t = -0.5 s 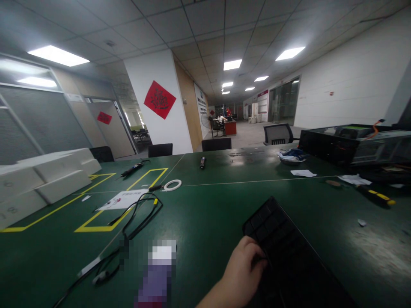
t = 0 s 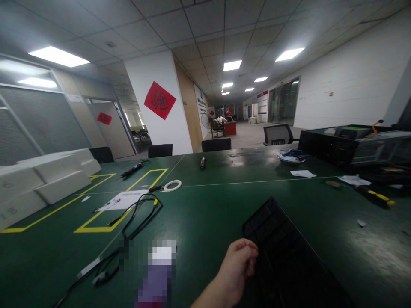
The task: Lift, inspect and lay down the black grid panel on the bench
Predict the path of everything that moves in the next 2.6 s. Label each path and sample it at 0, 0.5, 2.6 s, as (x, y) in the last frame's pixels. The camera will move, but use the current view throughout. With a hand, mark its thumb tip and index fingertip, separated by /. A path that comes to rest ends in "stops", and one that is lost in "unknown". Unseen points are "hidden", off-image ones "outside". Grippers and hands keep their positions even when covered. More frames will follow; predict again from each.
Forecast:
black grid panel: (289, 259) (255, 241) (186, 211)
black computer mouse: hidden (290, 272) (304, 244)
left hand: (257, 255)/(257, 250) (240, 238)/(232, 229) (176, 212)/(183, 203)

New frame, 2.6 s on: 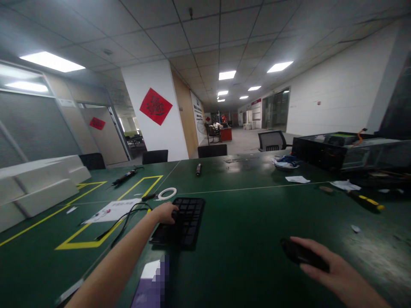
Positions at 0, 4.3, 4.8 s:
black grid panel: (182, 222) (280, 270) (280, 270)
left hand: (171, 222)/(179, 212) (248, 276)/(251, 271) (271, 304)/(259, 264)

